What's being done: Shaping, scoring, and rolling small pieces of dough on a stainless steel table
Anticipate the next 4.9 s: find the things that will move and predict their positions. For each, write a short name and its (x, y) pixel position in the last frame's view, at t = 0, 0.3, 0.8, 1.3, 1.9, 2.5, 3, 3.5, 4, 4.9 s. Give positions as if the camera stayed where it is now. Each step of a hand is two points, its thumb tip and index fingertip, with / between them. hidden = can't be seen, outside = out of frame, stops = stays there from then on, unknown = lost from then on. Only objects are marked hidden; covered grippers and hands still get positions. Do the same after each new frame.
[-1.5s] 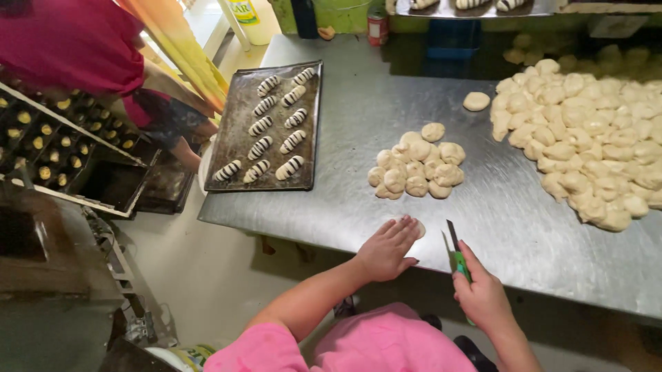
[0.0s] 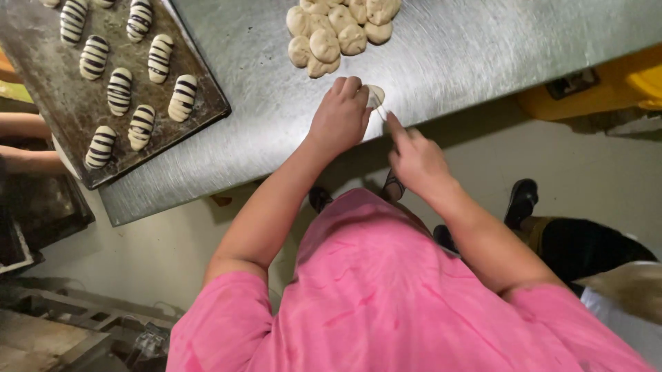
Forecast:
green-handled knife: (391, 125) (395, 134) (372, 127) (374, 137) (416, 103) (468, 40) stops
scored dough piece with dark filling: (370, 97) (370, 99) (367, 96) (365, 103) (361, 101) (372, 119) (364, 118) (353, 103) (357, 99) hidden
left hand: (370, 112)/(366, 91) (362, 115)/(358, 97) (357, 117)/(355, 111) (351, 121)/(349, 116) (344, 120)/(341, 103) (370, 125)/(367, 121) (383, 133)/(359, 113) (357, 122)/(335, 84) (364, 106)/(355, 99) (229, 56)/(201, 17)
right hand: (396, 151)/(388, 116) (401, 162)/(394, 128) (377, 140)/(366, 106) (385, 167)/(375, 134) (429, 137)/(415, 98) (379, 133)/(376, 117) (373, 134)/(363, 109) (365, 113)/(353, 79) (427, 88)/(409, 61) (394, 119)/(395, 154)

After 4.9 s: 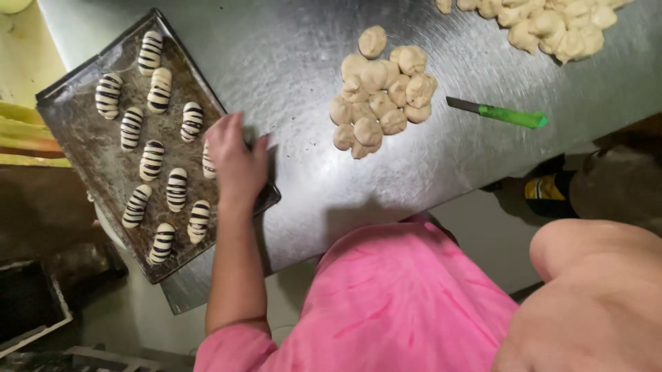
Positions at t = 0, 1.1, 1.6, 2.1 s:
green-handled knife: (496, 113) (504, 104) (493, 129) (486, 194)
plain round dough piece: hidden (412, 156) (405, 168) hidden
left hand: (268, 141)/(243, 113) (415, 155)/(414, 150) (417, 189)/(406, 160) (433, 198)/(420, 160)
right hand: (511, 306)/(507, 324) (501, 127)/(508, 91) (502, 145)/(500, 126) (490, 199)/(483, 179)

